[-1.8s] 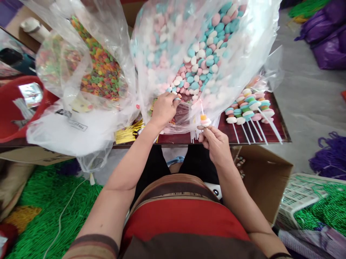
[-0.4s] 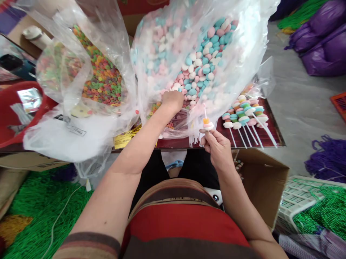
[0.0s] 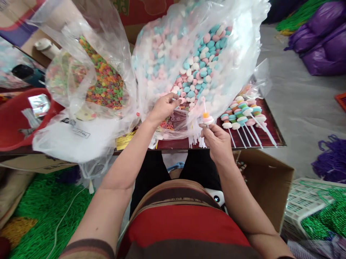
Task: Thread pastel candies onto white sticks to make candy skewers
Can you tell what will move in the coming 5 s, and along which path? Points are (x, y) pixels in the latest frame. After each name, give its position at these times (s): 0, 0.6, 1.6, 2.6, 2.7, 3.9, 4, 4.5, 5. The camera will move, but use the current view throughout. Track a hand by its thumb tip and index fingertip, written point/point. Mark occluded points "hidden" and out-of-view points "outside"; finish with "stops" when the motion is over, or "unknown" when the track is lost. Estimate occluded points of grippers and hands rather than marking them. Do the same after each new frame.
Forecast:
white stick with stacked candies: (207, 117) (193, 109) (185, 134) (184, 132) (185, 131) (198, 122) (198, 122) (198, 124) (197, 125)
pink and blue pastel candy: (178, 99) (180, 121) (173, 117) (179, 120) (185, 124) (197, 116) (197, 116) stops
left hand: (181, 100)/(181, 102) (185, 119)/(182, 120) (176, 115)/(175, 112) (178, 122)/(181, 116) (180, 127)/(187, 119) (173, 116)/(174, 118) (173, 115)/(176, 115) (178, 114)/(182, 113) (177, 112)/(180, 110)
right hand: (200, 123)/(199, 127) (185, 117)/(188, 123) (187, 142)/(182, 145) (185, 140)/(179, 143) unknown

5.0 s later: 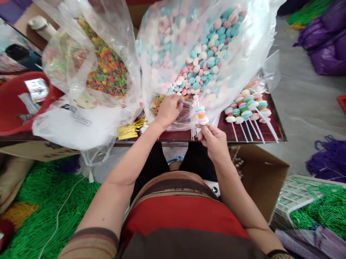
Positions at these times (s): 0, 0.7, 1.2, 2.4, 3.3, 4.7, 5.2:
white stick with stacked candies: (202, 117) (190, 122) (193, 120) (197, 119) (221, 95) (198, 103) (199, 105)
pink and blue pastel candy: (201, 110) (188, 117) (191, 114) (197, 114) (222, 87) (197, 96) (199, 99)
purple gummy ring: (181, 101) (180, 105) (180, 105) (195, 109) (223, 81) (197, 91) (198, 93)
blue and white pastel candy: hidden hidden hidden hidden (188, 88) (192, 112) (189, 116)
left hand: (180, 104)/(184, 102) (183, 103)/(183, 104) (184, 102)/(182, 104) (200, 107)/(195, 110) (189, 92)/(189, 88) (195, 111)/(191, 111) (192, 113)/(188, 113)
right hand: (199, 123)/(194, 127) (192, 130)/(187, 134) (194, 128)/(188, 131) (196, 123)/(194, 131) (207, 99)/(206, 110) (191, 112)/(189, 115) (198, 113)/(193, 119)

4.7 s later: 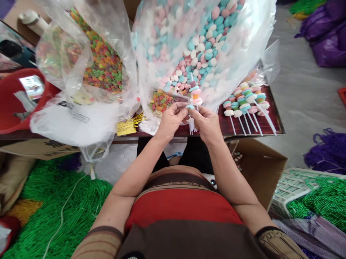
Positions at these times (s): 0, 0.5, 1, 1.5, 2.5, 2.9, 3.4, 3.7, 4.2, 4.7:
white stick with stacked candies: (196, 96) (196, 99) (193, 123) (194, 123) (192, 120) (293, 95) (263, 99) stops
pink and blue pastel candy: (195, 90) (196, 92) (191, 118) (192, 118) (189, 118) (289, 89) (257, 96) hidden hidden hidden
purple gummy ring: (194, 85) (195, 87) (189, 114) (190, 114) hidden hidden hidden hidden hidden hidden
blue and white pastel candy: (190, 106) (187, 110) (183, 104) (185, 107) (187, 109) (289, 76) (251, 90) hidden hidden hidden
left hand: (192, 105)/(188, 105) (190, 107)/(186, 108) (184, 100)/(181, 104) (188, 105)/(185, 105) (191, 102)/(189, 107) (185, 101)/(182, 97) (172, 104)/(170, 100) (174, 110)/(177, 107) (183, 122)/(187, 121) (183, 121)/(187, 121)
right hand: (189, 106)/(187, 110) (196, 106)/(190, 114) (196, 134)/(190, 138) (197, 133)/(189, 137) (191, 131)/(187, 139) (282, 118)/(265, 121) (272, 111)/(265, 112) (249, 113)/(240, 111) (204, 114)/(205, 114) (207, 132)/(208, 123)

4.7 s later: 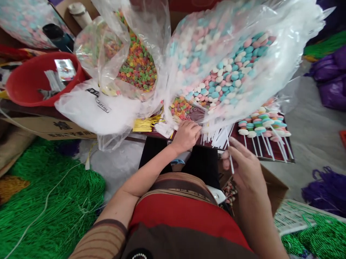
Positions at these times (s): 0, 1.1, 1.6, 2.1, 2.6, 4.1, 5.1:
thin white stick: (230, 157) (215, 148) (219, 146) (221, 146) (225, 134) (220, 126) (211, 129)
blue and white pastel candy: hidden hidden hidden hidden (205, 92) (205, 123) (197, 123)
left hand: (198, 130)/(201, 131) (217, 128)/(214, 129) (213, 109)/(213, 110) (205, 92)/(207, 91) (202, 93)/(204, 92) (207, 125)/(206, 122) (202, 122)/(197, 121)
right hand: (224, 145)/(223, 137) (213, 141)/(207, 142) (216, 135)/(209, 135) (220, 136)/(212, 135) (224, 124)/(215, 123) (205, 124)/(204, 130) (202, 126)/(199, 123)

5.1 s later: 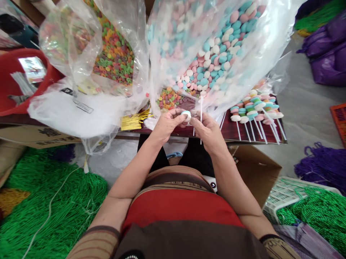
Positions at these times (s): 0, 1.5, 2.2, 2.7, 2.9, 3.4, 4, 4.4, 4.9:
thin white stick: (201, 119) (191, 136) (199, 130) (205, 125) (203, 125) (199, 128) (197, 126) (187, 118) (187, 119)
blue and white pastel candy: (186, 115) (190, 120) (199, 122) (205, 120) (203, 121) (198, 124) (197, 122) (187, 118) (187, 119)
left hand: (191, 113)/(186, 113) (190, 121)/(192, 118) (195, 124)/(201, 120) (167, 108)/(167, 109) (168, 106)/(172, 105) (163, 109)/(166, 107) (173, 103)/(175, 100) (178, 101)/(177, 99) (179, 104)/(178, 102)
right hand: (191, 117)/(188, 114) (187, 127)/(184, 132) (198, 125)/(196, 134) (203, 124)/(199, 129) (202, 125)/(197, 130) (198, 128)/(193, 132) (196, 126)/(191, 130) (186, 121)/(183, 126) (186, 123)/(183, 127)

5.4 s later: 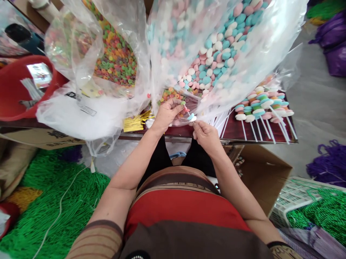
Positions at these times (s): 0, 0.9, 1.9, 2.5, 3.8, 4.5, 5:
thin white stick: (192, 119) (189, 117) (211, 113) (208, 111) (209, 104) (200, 129) (201, 130)
blue and white pastel candy: (192, 119) (189, 114) (211, 112) (208, 110) (209, 102) (200, 131) (202, 130)
green gummy ring: (183, 104) (185, 104) (211, 106) (208, 104) (208, 96) (197, 125) (199, 126)
blue and white pastel candy: hidden hidden (188, 78) (192, 80) (197, 114) (190, 108) (192, 114)
left hand: (185, 104)/(182, 104) (184, 106)/(183, 107) (184, 83)/(186, 85) (192, 83)/(191, 85) (202, 116)/(197, 114) (193, 107)/(191, 107) (196, 113)/(193, 112)
right hand: (191, 122)/(187, 126) (187, 118)/(185, 124) (207, 117)/(204, 120) (206, 115)/(201, 119) (198, 110)/(199, 114) (200, 138)/(191, 140) (203, 136)/(193, 139)

